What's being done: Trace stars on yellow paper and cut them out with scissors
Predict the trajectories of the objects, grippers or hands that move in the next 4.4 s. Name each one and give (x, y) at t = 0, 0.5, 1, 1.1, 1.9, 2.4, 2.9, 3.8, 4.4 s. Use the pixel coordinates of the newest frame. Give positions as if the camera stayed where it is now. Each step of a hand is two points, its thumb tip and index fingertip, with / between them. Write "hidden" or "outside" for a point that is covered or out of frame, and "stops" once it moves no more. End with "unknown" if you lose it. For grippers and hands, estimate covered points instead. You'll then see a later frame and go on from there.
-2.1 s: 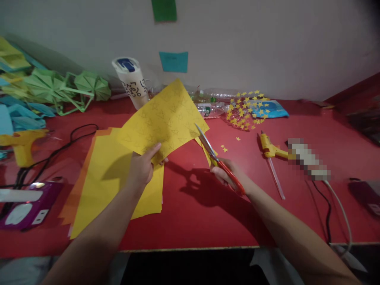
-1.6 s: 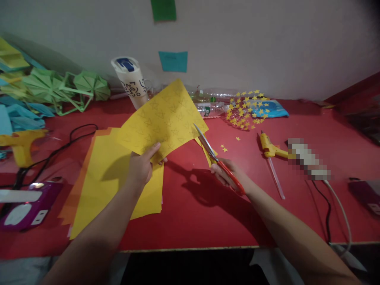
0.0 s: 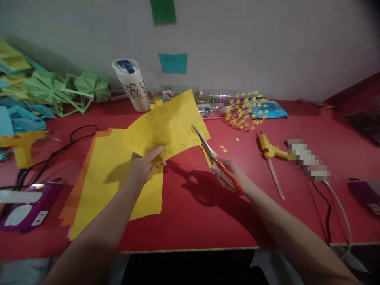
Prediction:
yellow paper sheet with traced stars: (167, 127) (166, 128) (173, 132) (174, 132) (176, 134) (176, 135) (177, 135) (183, 140) (188, 144)
left hand: (165, 147)/(158, 145) (163, 145)/(158, 146) (167, 149)/(164, 150) (167, 149)/(165, 151) (171, 152)/(165, 143) (170, 152)/(165, 143) (168, 149)/(164, 141) (174, 152)/(170, 150) (178, 156)/(174, 153)

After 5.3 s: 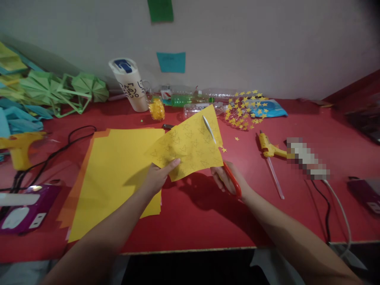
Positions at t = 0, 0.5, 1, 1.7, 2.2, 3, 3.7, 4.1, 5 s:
red-handled scissors: (222, 158) (221, 157) (219, 156) (211, 162) stops
yellow paper sheet with traced stars: (188, 145) (187, 148) (185, 149) (149, 125) (150, 126) (158, 129) (163, 133) (165, 135) (171, 137)
left hand: (179, 159)/(176, 157) (180, 160)/(177, 154) (179, 159)/(174, 152) (154, 142)/(146, 136) (156, 142)/(149, 137) (161, 146)/(152, 135) (165, 148)/(157, 139) (166, 149)/(157, 137) (172, 152)/(165, 143)
right hand: (209, 166)/(214, 174) (209, 165)/(218, 171) (209, 160)/(215, 171) (201, 172)/(216, 175) stops

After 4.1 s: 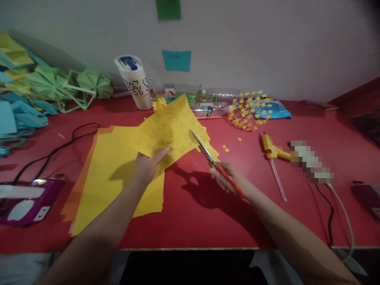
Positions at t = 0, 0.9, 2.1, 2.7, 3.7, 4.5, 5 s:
yellow paper sheet with traced stars: (169, 133) (174, 135) (179, 140) (179, 140) (183, 145) (187, 149) (187, 149)
left hand: (170, 147)/(160, 135) (175, 150)/(168, 141) (178, 155)/(171, 143) (178, 154)/(172, 145) (179, 153)/(175, 146) (182, 156)/(179, 149) (183, 158)/(181, 153)

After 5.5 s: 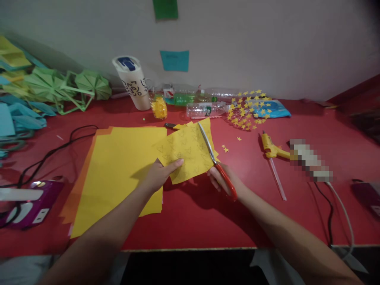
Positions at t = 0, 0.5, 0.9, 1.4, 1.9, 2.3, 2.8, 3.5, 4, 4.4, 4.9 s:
red-handled scissors: (216, 162) (216, 162) (217, 159) (225, 157) (210, 165) stops
yellow paper sheet with traced stars: (186, 152) (186, 153) (185, 154) (189, 153) (147, 126) (159, 131) (158, 130) (160, 133) (164, 135) (164, 135) (168, 137)
left hand: (183, 159)/(181, 152) (184, 160)/(181, 151) (183, 161)/(181, 156) (190, 171)/(189, 175) (164, 142)/(165, 145) (171, 149)/(171, 158) (170, 149)/(169, 158) (170, 147)/(170, 155) (172, 150)/(173, 159) (171, 149)/(172, 159) (176, 152)/(174, 160)
right hand: (205, 166)/(212, 176) (206, 165)/(212, 177) (207, 163)/(213, 174) (210, 164)/(222, 170) (200, 175)/(215, 177) (200, 177)/(214, 179) (200, 176)/(218, 178) (199, 178)/(216, 179) (201, 174)/(213, 182) (198, 175)/(214, 181) (200, 178)/(214, 180)

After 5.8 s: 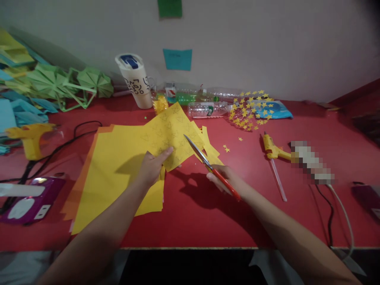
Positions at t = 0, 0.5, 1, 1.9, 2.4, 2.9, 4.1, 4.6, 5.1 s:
yellow paper sheet with traced stars: (170, 138) (173, 139) (174, 140) (178, 142) (181, 144) (181, 144) (182, 146) (181, 145) (186, 149)
left hand: (175, 147)/(175, 148) (177, 149)/(173, 153) (180, 151)/(176, 154) (172, 145)/(173, 149) (173, 147)/(176, 147) (174, 147)/(176, 150) (175, 148)/(174, 152) (174, 148)/(173, 150) (178, 152)/(182, 153)

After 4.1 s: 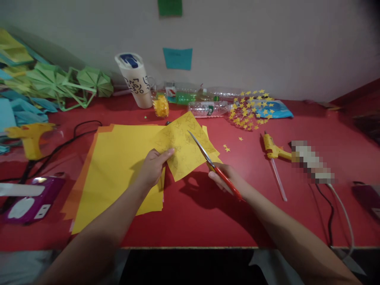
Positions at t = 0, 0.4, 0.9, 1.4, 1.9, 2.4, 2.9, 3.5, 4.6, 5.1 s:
red-handled scissors: (213, 165) (212, 166) (213, 165) (213, 166) (214, 165) (215, 165) (214, 164) (218, 158) (211, 168) (211, 168)
yellow paper sheet with traced stars: (182, 146) (181, 145) (187, 148) (187, 148) (190, 154) (189, 154) (190, 157) (189, 159) (156, 128) (161, 130)
left hand: (176, 148)/(174, 152) (174, 147)/(173, 150) (178, 152)/(182, 153) (179, 152)/(182, 151) (183, 156)/(186, 154) (182, 156)/(186, 155) (186, 158)/(188, 158) (186, 157)/(189, 160) (164, 139)/(163, 144) (169, 143)/(170, 147)
right hand: (202, 174)/(218, 178) (202, 175)/(217, 178) (205, 171)/(214, 179) (204, 171)/(213, 181) (203, 173)/(214, 178) (204, 172)/(213, 180) (204, 171)/(215, 177) (209, 162)/(216, 175) (201, 178)/(216, 179) (201, 178)/(217, 180)

